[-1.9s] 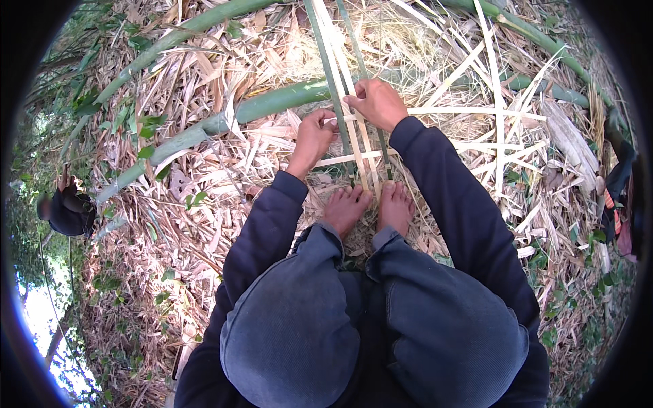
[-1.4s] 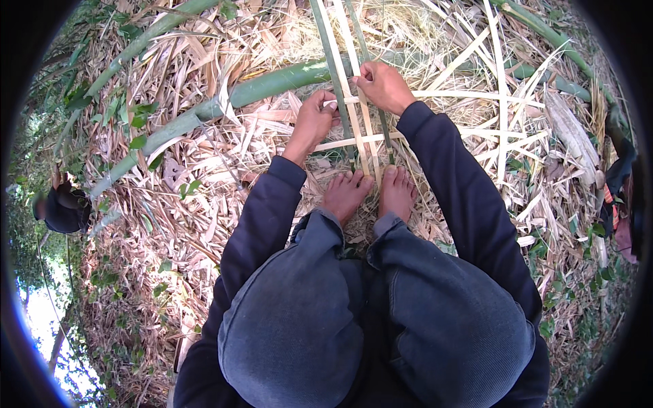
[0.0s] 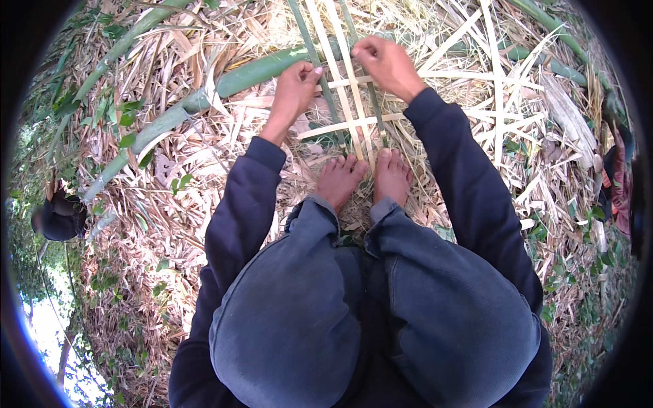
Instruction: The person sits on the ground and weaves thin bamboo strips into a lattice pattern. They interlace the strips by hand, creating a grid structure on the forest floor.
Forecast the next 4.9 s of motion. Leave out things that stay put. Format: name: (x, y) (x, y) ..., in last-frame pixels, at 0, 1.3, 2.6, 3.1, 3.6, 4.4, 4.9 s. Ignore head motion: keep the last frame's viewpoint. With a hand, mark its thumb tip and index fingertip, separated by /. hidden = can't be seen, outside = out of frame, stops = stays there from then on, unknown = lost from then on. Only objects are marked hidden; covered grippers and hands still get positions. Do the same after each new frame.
thin green bamboo strip: (359, 53) (356, 42) (355, 62) (360, 68) (363, 75) (360, 64) (358, 65)
thin green bamboo strip: (316, 63) (307, 41) (309, 60) (314, 63) (317, 70) (320, 57) (320, 57)
left hand: (320, 72)/(315, 77) (298, 72)/(296, 67) (352, 54)/(357, 40) (354, 52)/(359, 38) (352, 52)/(361, 38) (260, 109)/(258, 98) (306, 134)/(307, 129)
right hand: (359, 50)/(363, 54) (406, 102)/(406, 105) (364, 132)/(370, 133) (371, 133)/(377, 135) stops

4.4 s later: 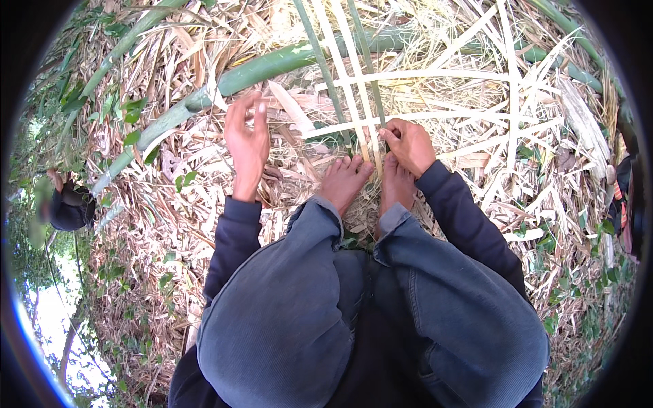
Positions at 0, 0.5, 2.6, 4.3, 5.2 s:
machete with wooden handle: hidden (230, 172) hidden (224, 146) (497, 87)
thin green bamboo strip: (367, 61) (366, 62) (374, 30) stops
left hand: (263, 107)/(261, 97) (313, 132)/(314, 127) (331, 111)/(322, 115) (350, 163)/(352, 147) (430, 176)/(427, 163)
right hand: (383, 131)/(389, 136) (382, 130)/(390, 134) (404, 107)/(396, 120) (423, 103)/(412, 113) (419, 117)/(391, 84)

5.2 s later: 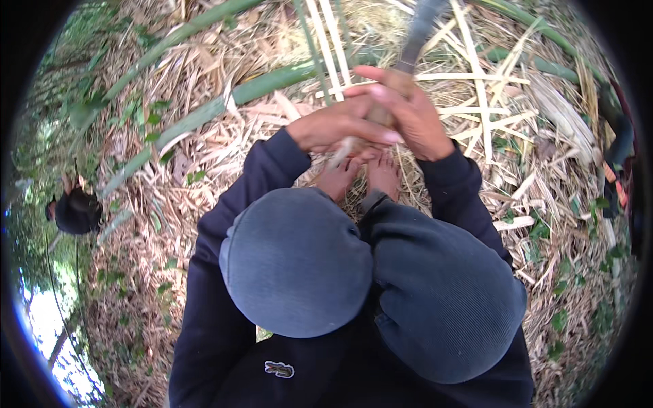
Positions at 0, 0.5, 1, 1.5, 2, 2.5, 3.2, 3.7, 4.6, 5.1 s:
machete with wooden handle: (410, 53) (526, 120) (527, 118) (546, 111) (544, 115) (541, 116) (525, 110) (539, 115) (537, 107) (511, 107)
long pale bamboo strip: (428, 76) (428, 76) (423, 79) (424, 76) (414, 82) (422, 79) (423, 80) (407, 77) (392, 80) (399, 79)
left hand: (387, 135)/(389, 134) (297, 120)/(294, 118) (325, 106)/(325, 116) (320, 108)/(319, 119) (327, 108)/(328, 114) (322, 108)/(322, 117) (320, 106)/(321, 115) (319, 105)/(319, 113) (319, 107)/(320, 115) (325, 107)/(323, 115)
right hand: (368, 90)/(353, 78) (507, 156)/(509, 155) (513, 149)/(516, 150) (536, 146)/(540, 146) (531, 144)/(533, 148) (527, 141)/(529, 146) (528, 145)/(533, 144) (525, 145)/(530, 145) (524, 142)/(529, 141) (513, 146)/(515, 148)

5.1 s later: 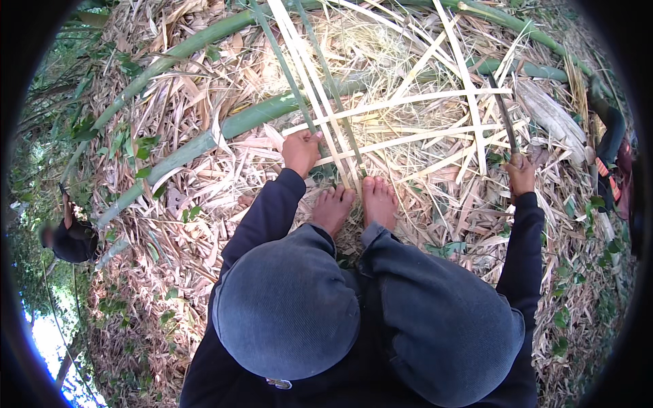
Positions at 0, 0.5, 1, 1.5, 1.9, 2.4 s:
machete with wooden handle: (507, 122) (509, 125) (429, 116) (418, 119) (419, 111) (416, 101)
long pale bamboo strip: (396, 102) (390, 103) (382, 106) (379, 107) (382, 106) (385, 111)
left hand: (320, 133)/(319, 141) (297, 125)/(295, 121) (299, 128)/(298, 125) (301, 127)/(300, 126) stops
right hand: (509, 162)/(511, 164) (504, 165)/(505, 168) (466, 161)/(470, 140) (458, 152)/(458, 125) (458, 150)/(460, 125) (454, 147)/(453, 119)

